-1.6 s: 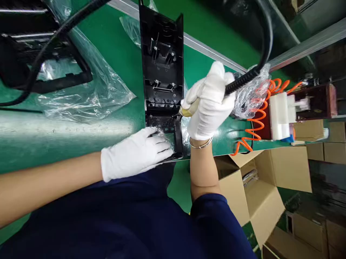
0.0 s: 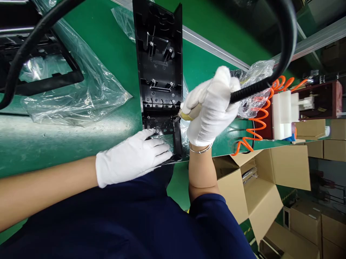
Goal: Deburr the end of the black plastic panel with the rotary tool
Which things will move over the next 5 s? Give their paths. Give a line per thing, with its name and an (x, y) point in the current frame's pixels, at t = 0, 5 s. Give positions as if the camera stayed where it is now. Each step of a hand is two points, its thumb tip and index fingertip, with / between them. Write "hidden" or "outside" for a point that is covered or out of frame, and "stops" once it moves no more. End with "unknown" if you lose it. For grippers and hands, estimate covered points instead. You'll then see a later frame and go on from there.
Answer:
yellowish rotary tool with black flexible shaft: (199, 110) (207, 106)
right hand: (219, 69)/(199, 98) (263, 40)/(214, 93)

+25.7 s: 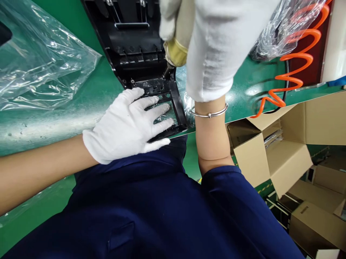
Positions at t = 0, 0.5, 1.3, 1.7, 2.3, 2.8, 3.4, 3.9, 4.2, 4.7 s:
yellowish rotary tool with black flexible shaft: hidden hidden (174, 17) (161, 8) (154, 4) (159, 4) (163, 8) (161, 6) stops
left hand: (163, 136)/(169, 120) (170, 137)/(169, 125) (174, 135)/(171, 115) (175, 138)/(172, 118) (166, 137)/(174, 118) (168, 137)/(175, 119) (166, 135)/(174, 118) (170, 138)/(174, 119) (170, 138)/(176, 119) (169, 140)/(178, 122)

